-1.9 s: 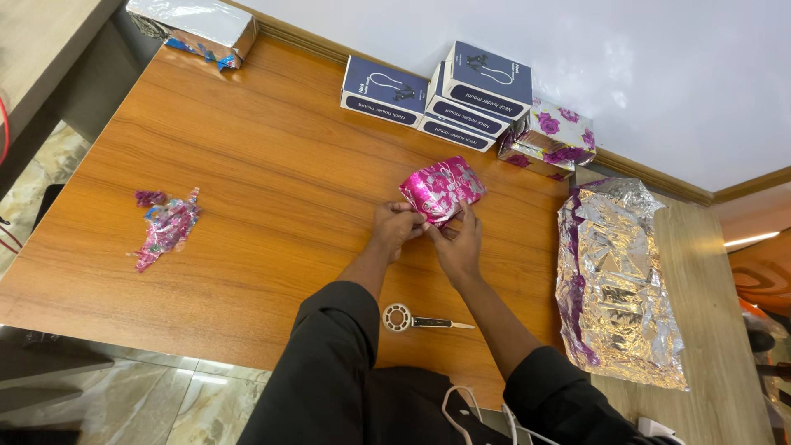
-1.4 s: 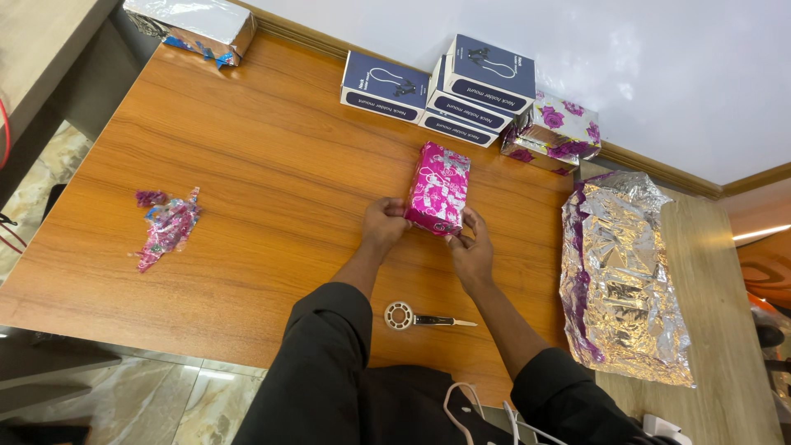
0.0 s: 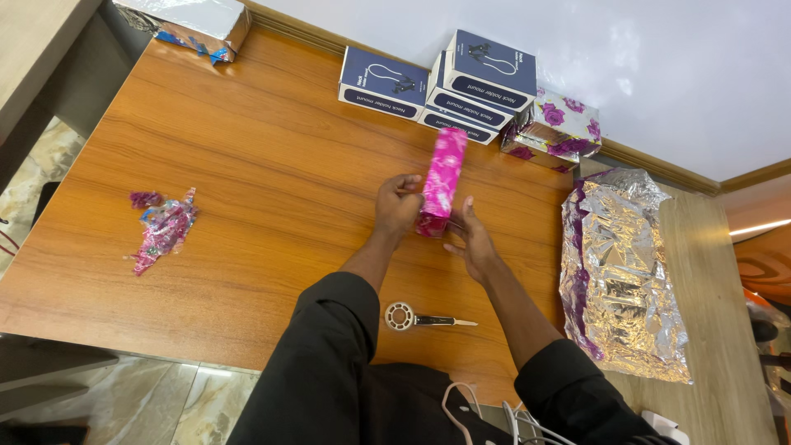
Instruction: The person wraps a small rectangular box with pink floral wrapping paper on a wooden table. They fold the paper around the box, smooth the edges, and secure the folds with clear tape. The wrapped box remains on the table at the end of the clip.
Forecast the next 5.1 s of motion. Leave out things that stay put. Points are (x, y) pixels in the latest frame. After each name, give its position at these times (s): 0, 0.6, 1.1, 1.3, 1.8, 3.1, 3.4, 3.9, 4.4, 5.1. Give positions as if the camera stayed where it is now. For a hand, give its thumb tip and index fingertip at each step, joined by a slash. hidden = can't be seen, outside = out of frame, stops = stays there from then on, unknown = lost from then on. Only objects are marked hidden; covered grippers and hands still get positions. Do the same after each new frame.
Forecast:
box wrapped in pink floral paper: (441, 180) (440, 194) (432, 191) (430, 191) (433, 190) (429, 194) stops
left hand: (419, 197)/(418, 180) (418, 225)/(423, 211) (420, 232)/(420, 221) (416, 230)/(416, 217) (419, 229)/(418, 224) (417, 234)/(416, 225) stops
right hand: (469, 201)/(448, 206) (451, 224)/(447, 224) (430, 233)/(433, 225) (427, 237)/(433, 229) (428, 235)/(435, 229) (430, 232)/(436, 229) (424, 231)/(434, 229) (424, 232)/(431, 231) (425, 230)/(428, 228) (436, 239)/(426, 230)

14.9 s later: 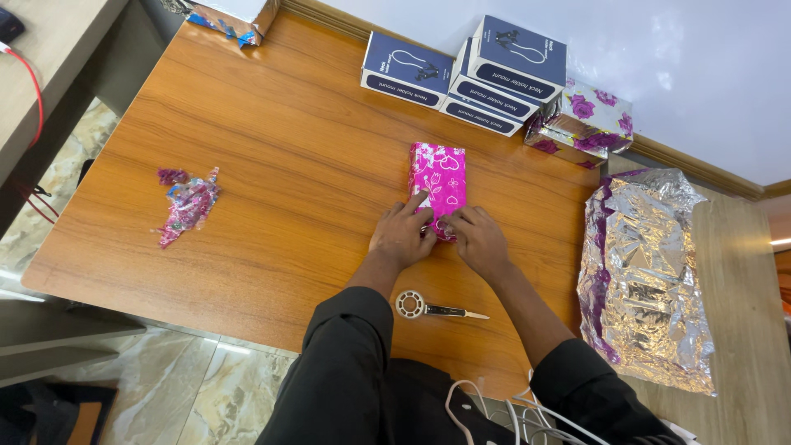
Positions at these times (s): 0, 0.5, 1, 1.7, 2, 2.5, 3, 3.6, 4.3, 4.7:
small tape scrap with pink paper: hidden hidden hidden (452, 267) (450, 271) (414, 263) (332, 257) (226, 242) (175, 221) (174, 219)
left hand: (431, 234)/(430, 214) (432, 234)/(429, 221) (425, 255)/(435, 221) (442, 243)/(454, 219) (450, 262)/(452, 225) (408, 263)/(399, 253) (334, 255)/(332, 249) (220, 248)/(224, 241) (173, 226)/(174, 220) (178, 221)/(173, 220)
right hand: (457, 229)/(444, 221) (455, 234)/(449, 224) (449, 254)/(455, 247) (450, 276)/(462, 274) (446, 278)/(458, 274) (417, 266)/(416, 260) (332, 259)/(350, 254) (232, 235)/(245, 228) (183, 234)/(170, 218) (178, 220)/(172, 218)

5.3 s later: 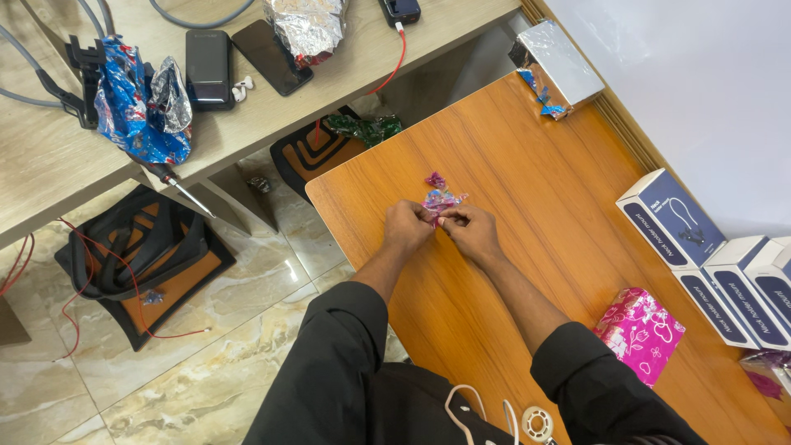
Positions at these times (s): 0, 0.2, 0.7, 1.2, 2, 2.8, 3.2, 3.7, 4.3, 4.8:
box wrapped in pink floral paper: (638, 337) (638, 337) (638, 337) (638, 337) (638, 337) (638, 337) (627, 342) (614, 338) (613, 336) (619, 338)
left hand: (433, 225)/(427, 222) (431, 219)/(426, 219) (434, 220)/(418, 211) (435, 224)/(421, 216) (415, 224)/(413, 218) (519, 307)/(525, 301) (575, 362)/(575, 352) (604, 397)/(596, 367) (600, 391)/(593, 356) (587, 368)/(586, 343)
right hand: (443, 220)/(444, 217) (442, 220)/(443, 217) (439, 221)/(442, 220) (441, 222)/(441, 221) (444, 222)/(446, 218) (549, 306)/(551, 304) (632, 391)/(641, 390) (620, 416)/(660, 415) (611, 402)/(658, 405) (618, 395)/(630, 399)

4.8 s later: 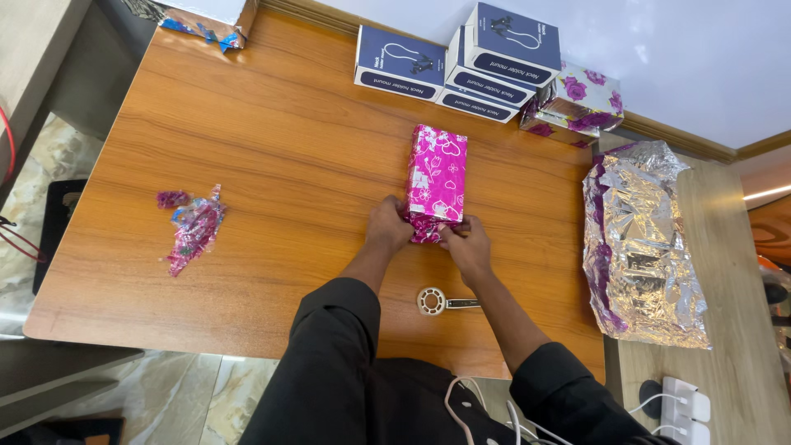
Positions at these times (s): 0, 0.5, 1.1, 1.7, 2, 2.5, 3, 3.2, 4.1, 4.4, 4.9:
box wrapped in pink floral paper: (436, 177) (432, 174) (426, 174) (438, 179) (439, 179) (438, 179) (423, 178) (435, 186) (453, 186) (461, 184) (463, 187)
left hand: (413, 225)/(401, 208) (424, 219)/(404, 211) (435, 252)/(408, 215) (432, 226)/(421, 219) (436, 225)/(429, 220) (428, 215)/(424, 221) (432, 207)/(422, 202) (442, 217)/(432, 213) (420, 211)/(407, 218) (440, 223)/(422, 213) (421, 215)/(418, 208)
right hand: (440, 224)/(452, 217) (444, 226)/(453, 213) (446, 229)/(457, 216) (462, 229)/(465, 213) (459, 228)/(477, 191) (447, 228)/(456, 211) (460, 230)/(459, 211) (447, 242)/(451, 206) (461, 229)/(465, 212) (449, 230)/(442, 204) (437, 236)/(445, 212)

